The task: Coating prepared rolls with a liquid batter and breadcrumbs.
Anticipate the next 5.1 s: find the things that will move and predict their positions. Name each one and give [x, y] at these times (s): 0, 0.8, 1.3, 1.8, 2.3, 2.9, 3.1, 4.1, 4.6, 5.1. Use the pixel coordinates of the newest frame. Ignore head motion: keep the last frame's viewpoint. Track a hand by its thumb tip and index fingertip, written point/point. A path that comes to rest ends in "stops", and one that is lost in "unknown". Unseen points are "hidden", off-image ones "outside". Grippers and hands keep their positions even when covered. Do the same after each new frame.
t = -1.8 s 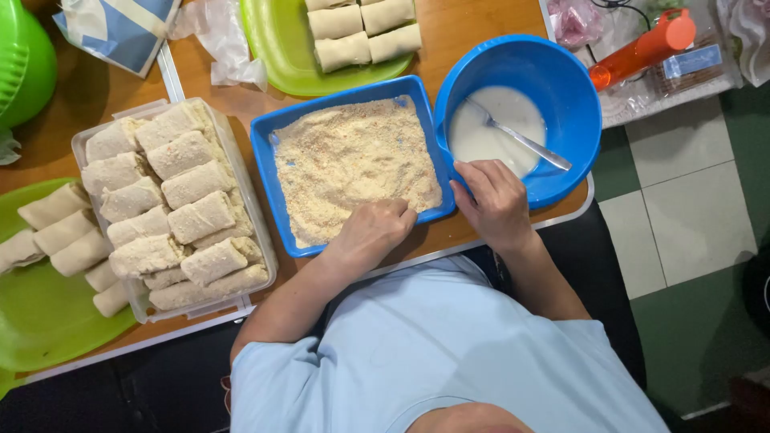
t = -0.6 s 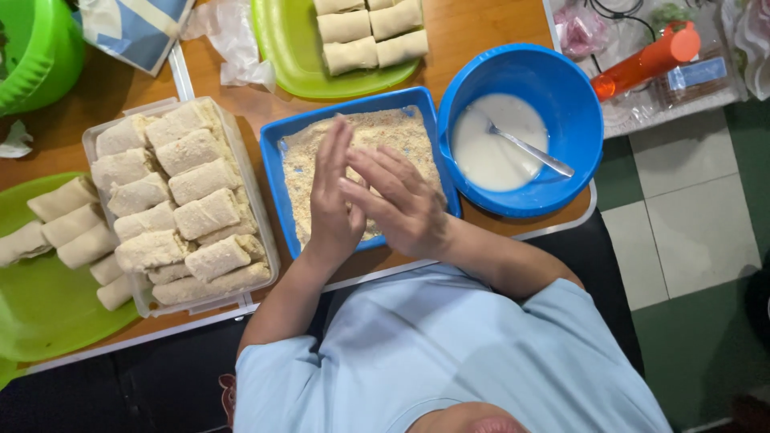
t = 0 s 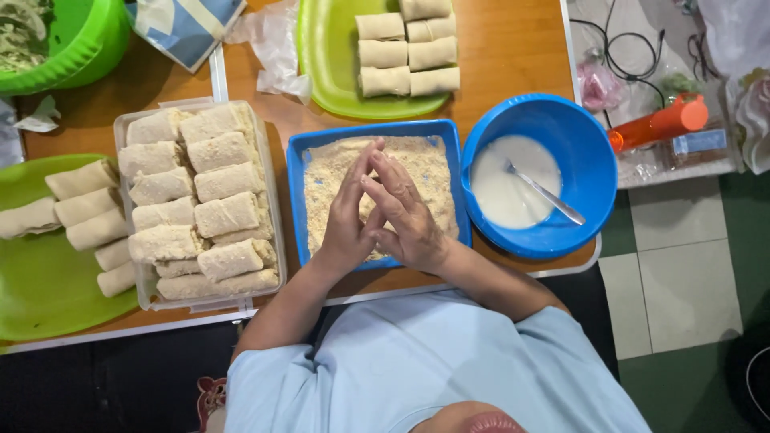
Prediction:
left hand: [390, 197]/[374, 148] [388, 197]/[372, 146] [386, 198]/[369, 146] [386, 198]/[368, 147] [380, 194]/[365, 145] [302, 212]/[366, 171] [312, 208]/[360, 169] [319, 192]/[335, 154] stops
right hand: [366, 232]/[366, 180] [362, 226]/[362, 182] [363, 226]/[361, 182] [362, 227]/[358, 183] [370, 211]/[368, 175] [362, 212]/[366, 154] [378, 194]/[374, 153] [440, 171]/[402, 138] [455, 169]/[414, 133] [493, 170]/[433, 125]

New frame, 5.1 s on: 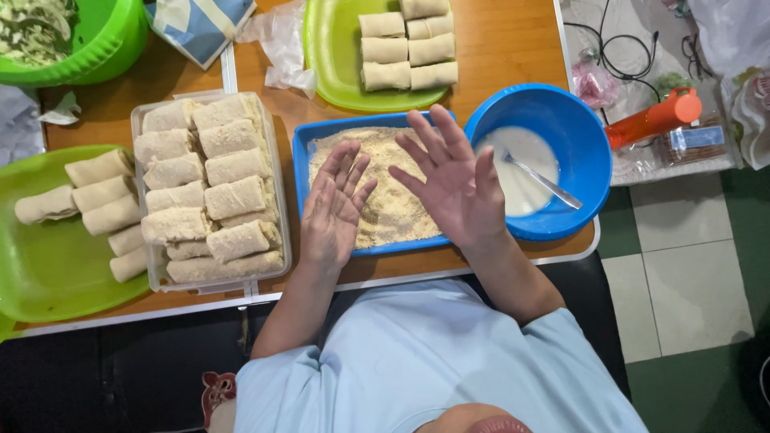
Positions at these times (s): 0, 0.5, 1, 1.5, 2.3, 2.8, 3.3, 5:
left hand: [328, 179]/[342, 143] [328, 177]/[344, 144] [331, 177]/[346, 143] [376, 204]/[369, 180] [370, 199]/[367, 201] [376, 182]/[366, 145] [395, 227]/[405, 192] unknown
right hand: [493, 149]/[435, 109] [459, 373]/[356, 341] [465, 199]/[401, 148] [389, 208]/[386, 176] [381, 216]/[363, 182] [418, 209]/[436, 161] [384, 196]/[377, 180] [410, 214]/[403, 199]

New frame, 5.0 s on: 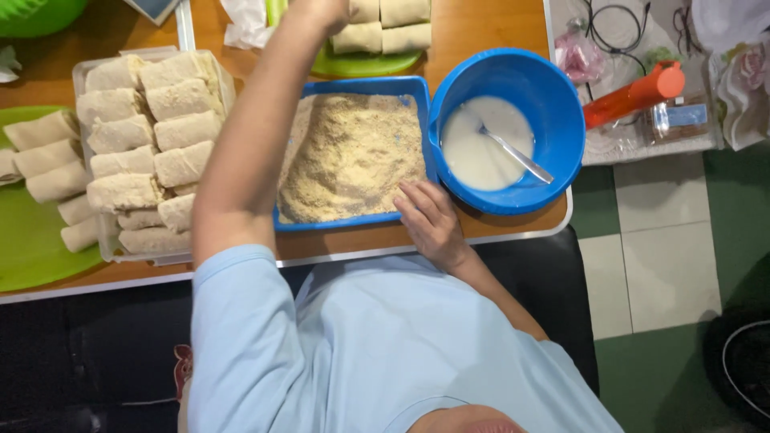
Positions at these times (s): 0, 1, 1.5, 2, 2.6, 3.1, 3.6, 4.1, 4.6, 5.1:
metal fork: [515, 154] [515, 154] [515, 154] [515, 154] [523, 148] [520, 149] [554, 145] [561, 142] [526, 146] [524, 134]
pale wrapped roll: [360, 4] outside outside [418, 10] [509, 87] [495, 106] [487, 117] [482, 124] [480, 120] [476, 115]
right hand: [403, 215]/[398, 199] [405, 220]/[397, 204] [405, 217]/[398, 205] [411, 219]/[398, 210] [520, 165]/[525, 148] [543, 163]/[529, 155] [571, 160]/[567, 152] [572, 154]/[570, 147] [544, 155]/[539, 153] [547, 154]/[543, 148]

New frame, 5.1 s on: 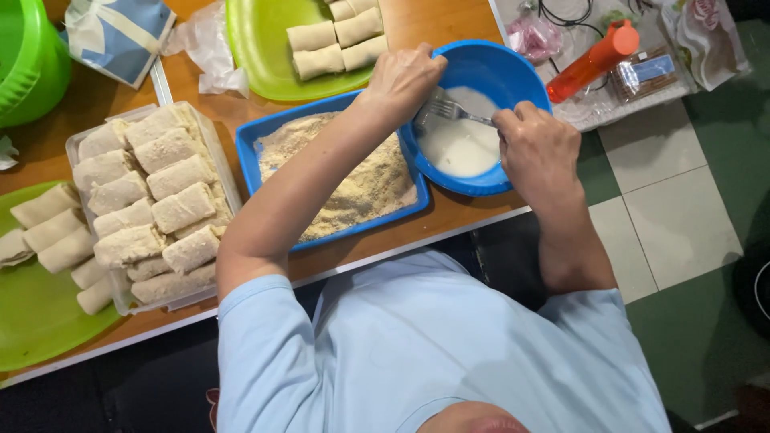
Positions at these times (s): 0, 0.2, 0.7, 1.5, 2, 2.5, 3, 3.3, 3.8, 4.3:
metal fork: [474, 118] [480, 108] [477, 96] [513, 145] [473, 158] [498, 107] [506, 121] [500, 138] [474, 153] [517, 115]
pale wrapped roll: [428, 109] [432, 114] [429, 112] [443, 131] [440, 130] [466, 113] [465, 115] [448, 135] [445, 124] [453, 119]
right hand: [504, 132]/[499, 127] [510, 118]/[501, 114] [503, 103]/[499, 105] [543, 143]/[537, 145] [501, 161]/[500, 162] [528, 116]/[525, 117] [530, 128]/[527, 129] [526, 150]/[526, 152] [496, 167]/[491, 161] [548, 119]/[545, 124]

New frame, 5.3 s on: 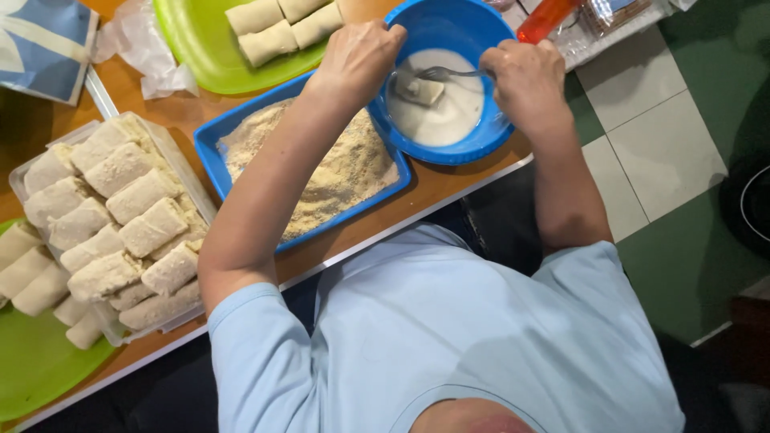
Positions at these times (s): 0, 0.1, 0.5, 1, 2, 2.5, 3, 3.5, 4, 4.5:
metal fork: [463, 73] [462, 78] [452, 124] [459, 76] [459, 98] [447, 101] [490, 67] [454, 86] [467, 95] [473, 82]
pale wrapped roll: [420, 90] [415, 97] [414, 103] [423, 80] [414, 110] [425, 97] [423, 85] [407, 103] stops
left hand: [374, 49]/[384, 40] [376, 51]/[384, 40] [376, 48]/[384, 40] [378, 51]/[386, 40] [384, 51]/[386, 42] [380, 51]/[387, 45] [387, 41]/[392, 34] [389, 64]/[400, 53] [382, 56]/[398, 47] [381, 59]/[395, 55]
right hand: [501, 64]/[489, 70] [498, 70]/[492, 76] [490, 115]/[481, 119] [489, 73]/[490, 80] [498, 94]/[499, 96] [471, 107]/[467, 108] [518, 61]/[518, 65] [482, 80]/[481, 80] [496, 86]/[494, 84] [489, 76]/[501, 70]

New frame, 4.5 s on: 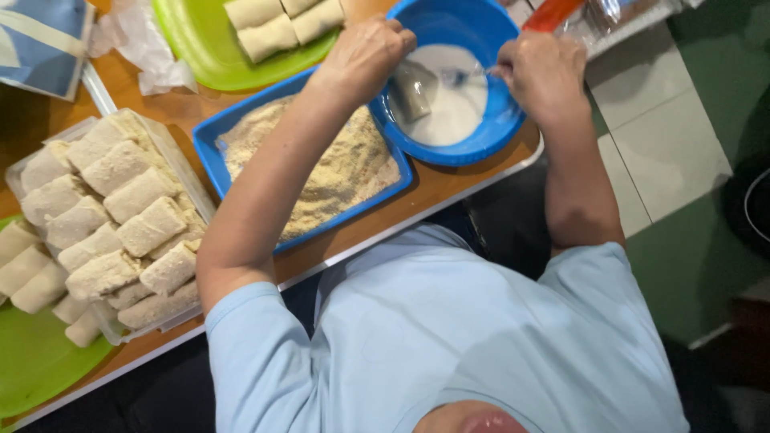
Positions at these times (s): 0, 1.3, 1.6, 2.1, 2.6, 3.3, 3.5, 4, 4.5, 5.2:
metal fork: [479, 73] [462, 99] [470, 98] [480, 80] [483, 77] [487, 86] [487, 84] [489, 93] [476, 103] [487, 89]
pale wrapped roll: [411, 95] [424, 121] [431, 120] hidden hidden hidden hidden [433, 122] [432, 128] [428, 128]
left hand: [385, 49]/[400, 45] [414, 102]/[411, 96] [421, 104]/[420, 105] [437, 113]/[433, 114] [433, 110]/[433, 112] [435, 115]/[434, 116] [435, 117]/[431, 117] [431, 104]/[430, 105] stops
right hand: [496, 67]/[508, 61] [472, 98]/[477, 92] [480, 101]/[487, 94] [499, 86]/[511, 80] [501, 84]/[513, 78] [502, 89]/[513, 86] [502, 87]/[512, 84] [508, 89]/[511, 91] [497, 94]/[492, 95] [498, 91]/[508, 88]

